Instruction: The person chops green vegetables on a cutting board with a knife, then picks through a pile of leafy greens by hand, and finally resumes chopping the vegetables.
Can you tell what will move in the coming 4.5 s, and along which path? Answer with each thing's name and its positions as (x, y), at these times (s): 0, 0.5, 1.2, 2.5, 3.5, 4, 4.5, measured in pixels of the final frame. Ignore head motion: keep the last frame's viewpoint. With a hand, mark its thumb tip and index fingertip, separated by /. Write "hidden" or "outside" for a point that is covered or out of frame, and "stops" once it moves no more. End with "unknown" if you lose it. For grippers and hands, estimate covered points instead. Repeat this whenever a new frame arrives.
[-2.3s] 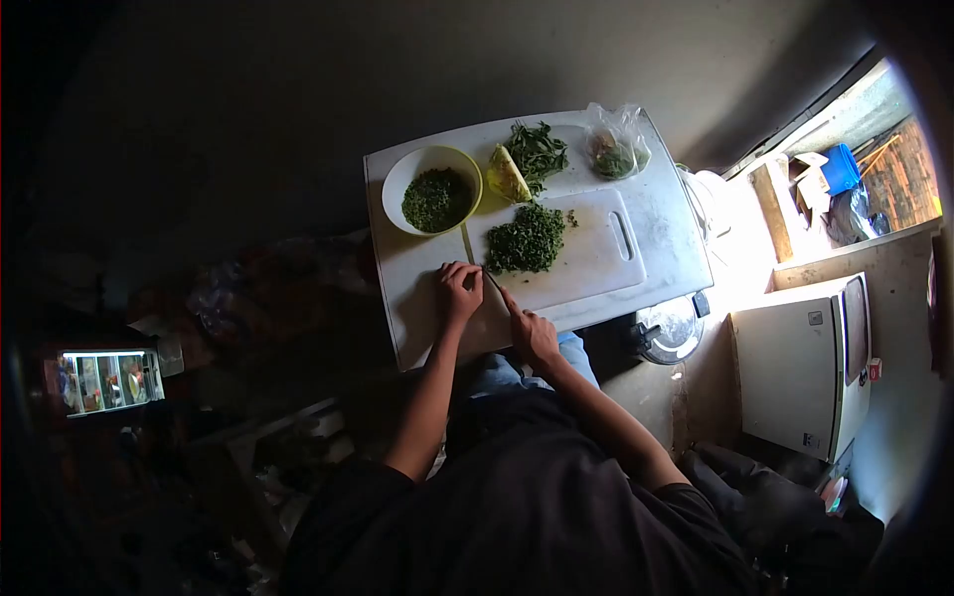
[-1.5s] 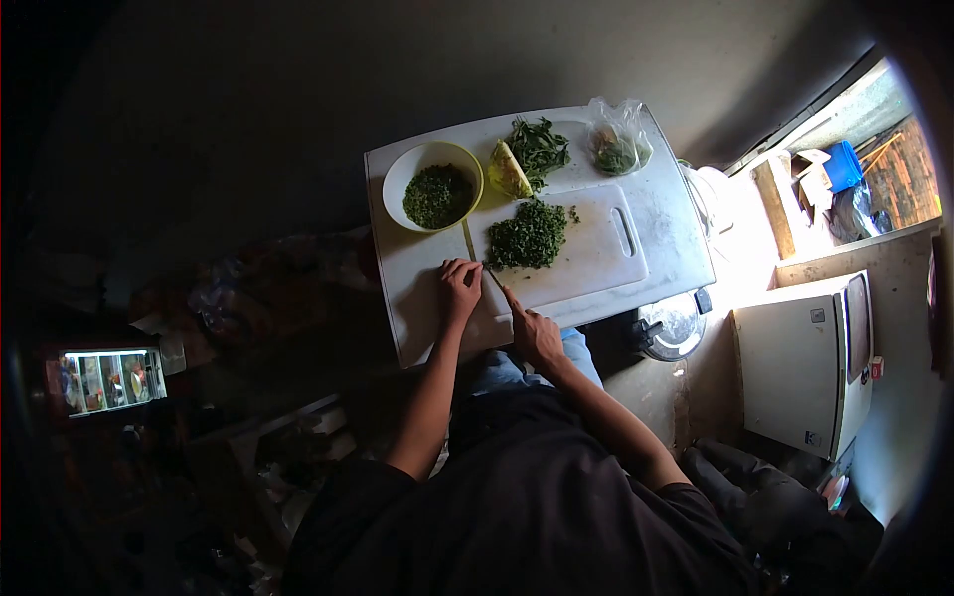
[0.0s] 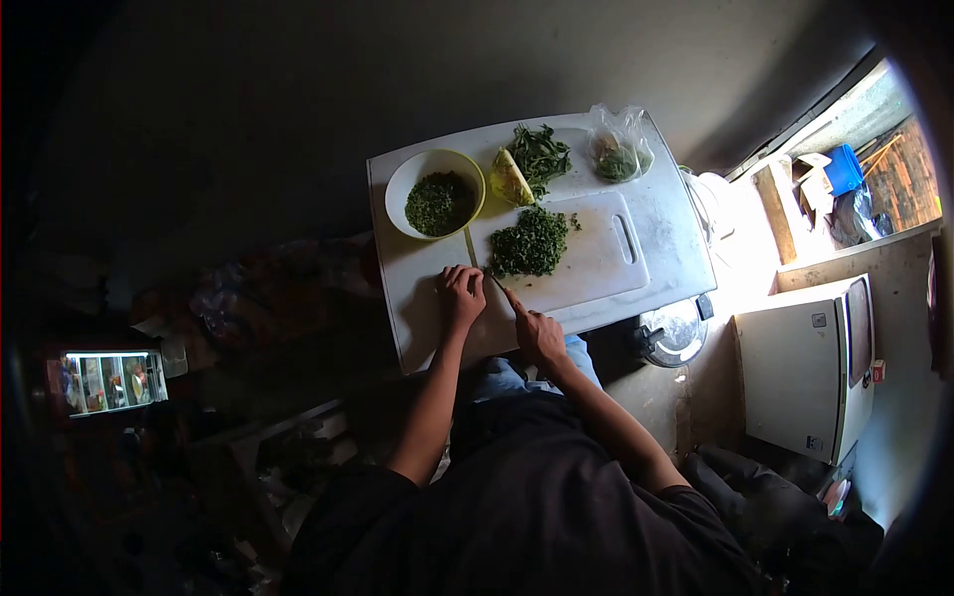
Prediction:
kitchen knife: (508, 297) (508, 295) (513, 293) (506, 295) (508, 303) (523, 285) (533, 274)
left hand: (479, 270)/(477, 272) (480, 270)/(478, 270) (481, 270)/(480, 271) (482, 273)/(479, 274) (481, 274)/(478, 275) (496, 272)/(492, 262) (510, 261)/(502, 250)
right hand: (523, 318)/(510, 284) (525, 321)/(512, 286) (527, 319)/(516, 284) (517, 315)/(508, 286) (524, 317)/(515, 298) (533, 296)/(524, 281) (539, 280)/(531, 268)

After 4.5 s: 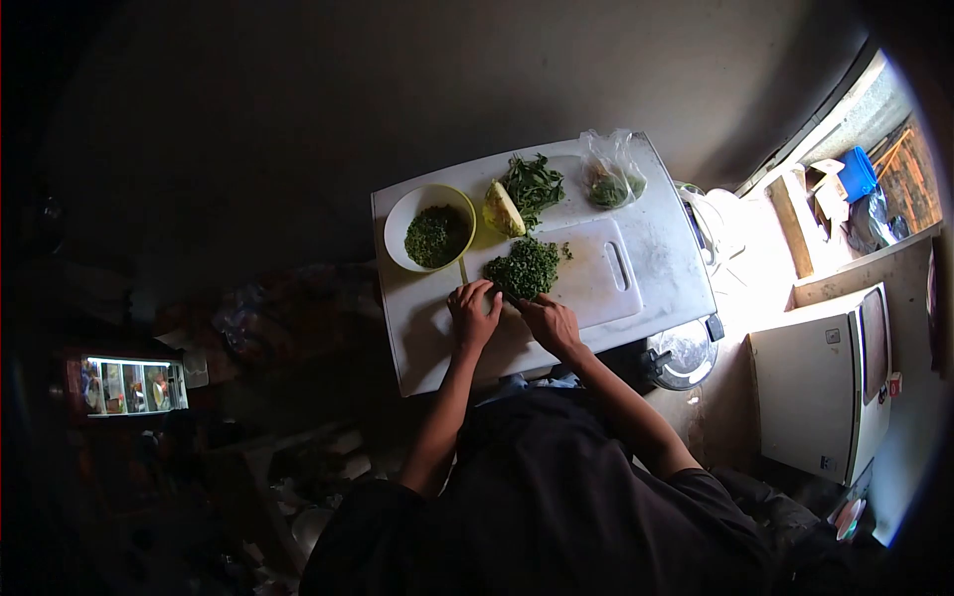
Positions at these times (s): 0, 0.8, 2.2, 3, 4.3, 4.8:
kitchen knife: (522, 304) (569, 281) stops
left hand: (499, 292)/(491, 281) (536, 272)/(532, 271) (516, 203)/(516, 205) (533, 182)/(522, 179) (528, 186)/(527, 184) (528, 182)/(529, 183)
right hand: (527, 310)/(520, 298) (571, 286)/(572, 260) (545, 195)/(544, 191) (556, 197)/(552, 189) (575, 194)/(567, 187) (567, 199)/(566, 198)

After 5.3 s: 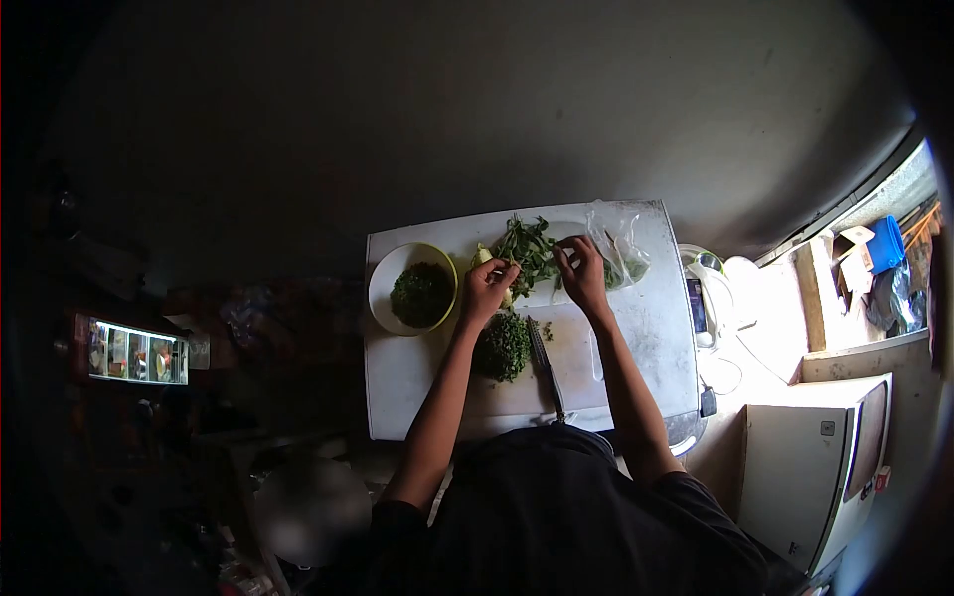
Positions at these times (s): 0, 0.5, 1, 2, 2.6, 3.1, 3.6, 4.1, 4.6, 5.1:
small bunch of green herb stems: (513, 268) (516, 267) (529, 262) (512, 286) (535, 327) (530, 338) (521, 346) (523, 343) (521, 358) (487, 370)
left hand: (517, 266)/(513, 268) (520, 266)/(516, 260) (525, 261)/(524, 259) (512, 291)/(515, 283) (528, 327)/(534, 322) (522, 341)/(526, 336) (519, 350)/(522, 346) (525, 355)/(529, 348) (530, 362)/(528, 356) (493, 369)/(491, 365)
right hand: (557, 247)/(560, 244) (548, 246)/(545, 236) (536, 257)/(536, 253) (519, 285)/(522, 279) (544, 322)/(545, 321) (537, 340)/(540, 338) (527, 350)/(526, 340) (532, 349)/(534, 345) (543, 367)/(549, 360) (545, 371)/(551, 364)

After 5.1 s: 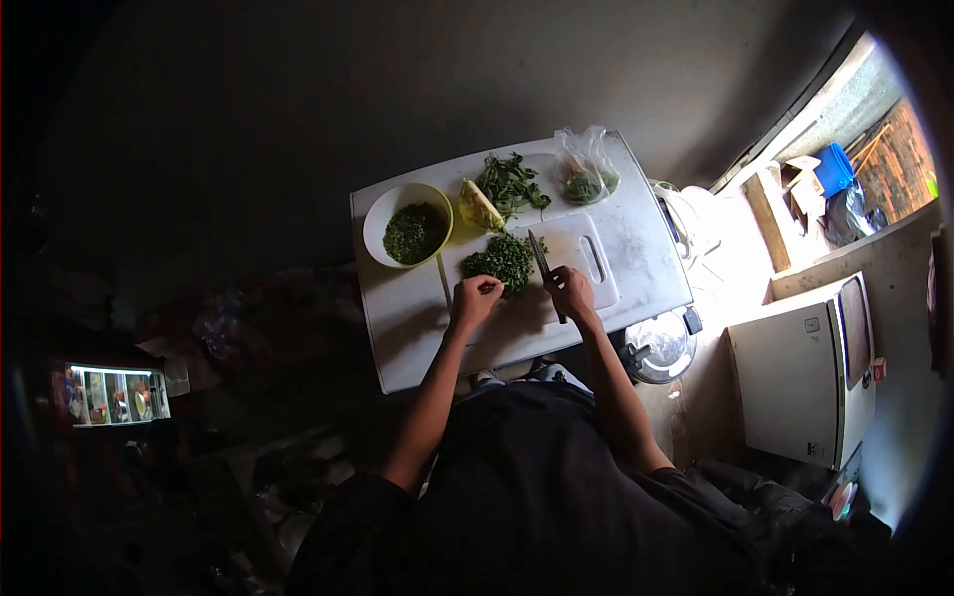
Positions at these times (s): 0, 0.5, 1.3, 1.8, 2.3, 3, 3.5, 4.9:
kitchen knife: (546, 274) (502, 306) (492, 326) (492, 326) (495, 322) (488, 327) stops
small bunch of green herb stems: (493, 288) (470, 297) stops
left hand: (501, 282)/(497, 281) (470, 297)/(468, 292) stops
right hand: (548, 281)/(551, 274) (508, 316)/(515, 301) (505, 344)/(494, 318) (503, 345)/(494, 320) (505, 339)/(495, 313) (500, 345)/(489, 318) stops

